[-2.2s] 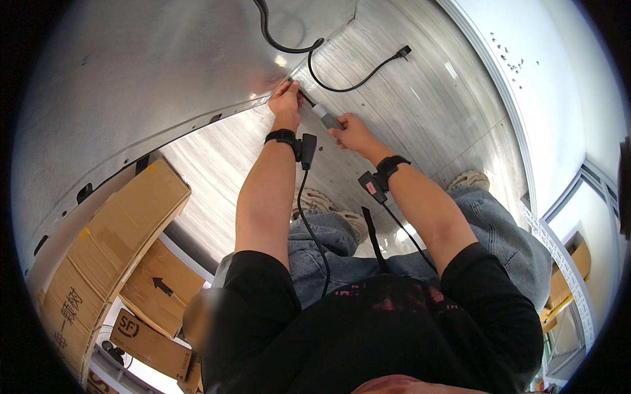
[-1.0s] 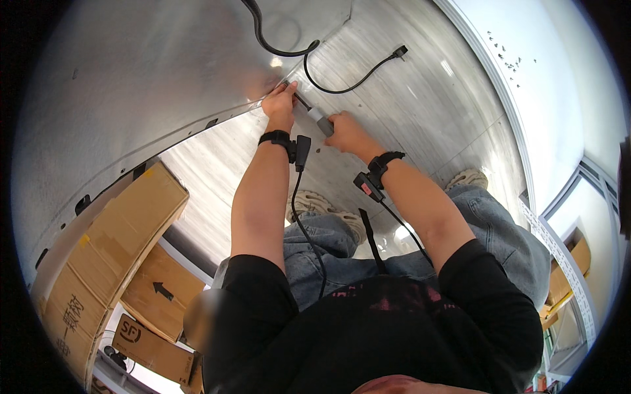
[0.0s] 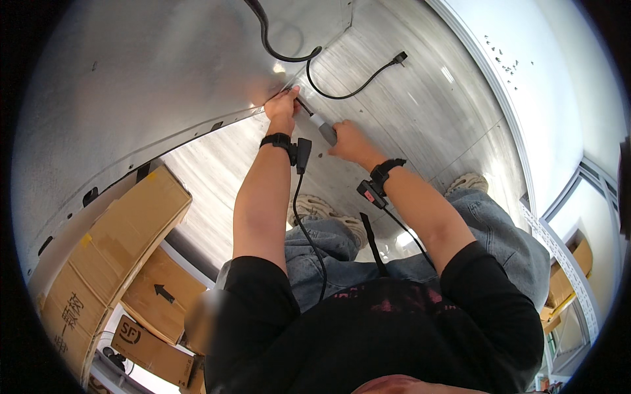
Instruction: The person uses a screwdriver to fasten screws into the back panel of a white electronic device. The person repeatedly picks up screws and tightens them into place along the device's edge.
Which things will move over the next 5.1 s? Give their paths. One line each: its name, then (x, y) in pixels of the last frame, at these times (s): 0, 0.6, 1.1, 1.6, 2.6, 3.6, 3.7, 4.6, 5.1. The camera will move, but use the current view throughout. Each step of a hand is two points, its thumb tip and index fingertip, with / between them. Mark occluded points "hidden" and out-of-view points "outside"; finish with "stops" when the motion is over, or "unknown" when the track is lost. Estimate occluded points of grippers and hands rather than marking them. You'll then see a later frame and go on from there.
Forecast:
gray-handled screwdriver: (317, 121) (319, 120) (315, 123) (316, 122) (320, 126) (381, 88) (388, 86) (459, 124) (457, 114)
small metal screw: (288, 89) (289, 89) (290, 90) (290, 90) (291, 92) (340, 57) (349, 54) (482, 55) (481, 56)
left hand: (298, 91)/(292, 91) (298, 91)/(293, 91) (296, 93)/(292, 91) (294, 93)/(292, 91) (296, 94)/(294, 90) (337, 43)/(347, 45) (346, 40)/(356, 42) (480, 54)/(481, 49) (469, 51)/(469, 45)
right hand: (332, 149)/(335, 129) (332, 145)/(335, 126) (325, 149)/(330, 135) (326, 142)/(331, 131) (326, 149)/(329, 132) (397, 106)/(389, 91) (404, 105)/(396, 90) (458, 143)/(459, 129) (456, 133)/(456, 120)

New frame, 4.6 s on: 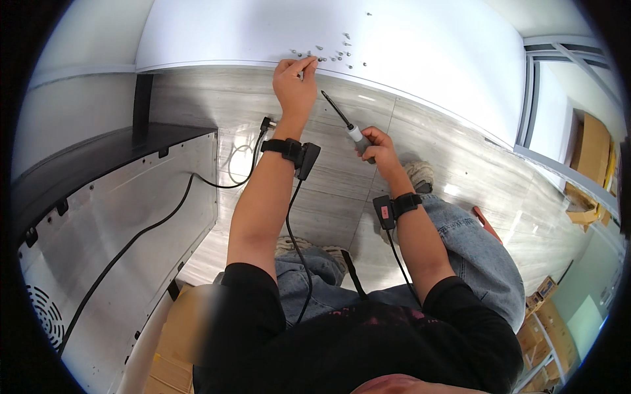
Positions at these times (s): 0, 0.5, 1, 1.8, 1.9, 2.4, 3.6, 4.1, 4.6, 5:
gray-handled screwdriver: (355, 134) (346, 128) (284, 162) (259, 158) (260, 158) (264, 163) (258, 164) stops
left hand: (314, 62)/(312, 57) (303, 70)/(300, 64) (240, 155)/(240, 150) (231, 153)/(235, 151) (229, 153)/(233, 151) (230, 152)/(233, 151) (226, 158)/(228, 156) (229, 153)/(230, 154) stops
right hand: (365, 153)/(358, 138) (355, 147)/(348, 134) (298, 172)/(293, 164) (271, 170)/(270, 156) (272, 169)/(271, 156) (276, 173)/(275, 164) (270, 170)/(270, 164) (271, 169)/(272, 155) (273, 178)/(272, 160) (271, 177)/(273, 166)

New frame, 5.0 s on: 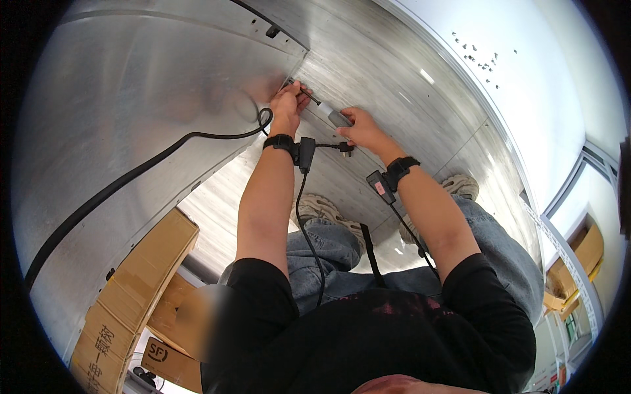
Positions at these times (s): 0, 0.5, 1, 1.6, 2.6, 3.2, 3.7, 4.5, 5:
gray-handled screwdriver: (326, 109) (327, 109) (327, 110) (326, 110) (329, 111) (328, 112) (340, 115) (368, 96) (365, 69)
small metal screw: (290, 81) (290, 80) (291, 80) (290, 80) (290, 81) (292, 82) (302, 88) (324, 83) (348, 88)
left hand: (301, 81)/(299, 84) (300, 81)/(300, 84) (300, 82)/(300, 83) (300, 82)/(298, 83) (291, 81)/(298, 83) (291, 83)/(298, 82) (299, 86)/(307, 85) (320, 81)/(324, 81) (346, 91)/(344, 86)
right hand: (336, 128)/(339, 117) (336, 126)/(341, 116) (333, 132)/(338, 118) (334, 130)/(340, 118) (335, 132)/(340, 120) (336, 132)/(343, 116) (349, 135)/(353, 119) (370, 117)/(373, 110) (351, 90)/(362, 83)

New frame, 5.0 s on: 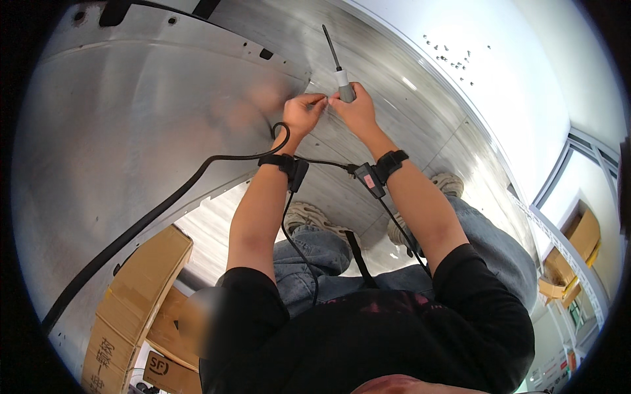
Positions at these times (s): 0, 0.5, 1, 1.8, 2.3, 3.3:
gray-handled screwdriver: (342, 78) (343, 78) (442, 34) (474, 34) (344, 23) outside
vented metal back panel: (140, 136) (140, 136) (140, 136) (140, 136) (97, 174) (97, 171)
left hand: (325, 100)/(323, 96) (330, 104)/(330, 95) (327, 100)/(324, 89) (323, 98)/(320, 89) (324, 100)/(309, 80) (317, 103)/(294, 81)
right hand: (330, 99)/(341, 92) (335, 99)/(346, 90) (432, 52)/(446, 47) (458, 44)/(471, 49) (302, 31)/(306, 29) (181, 5)/outside

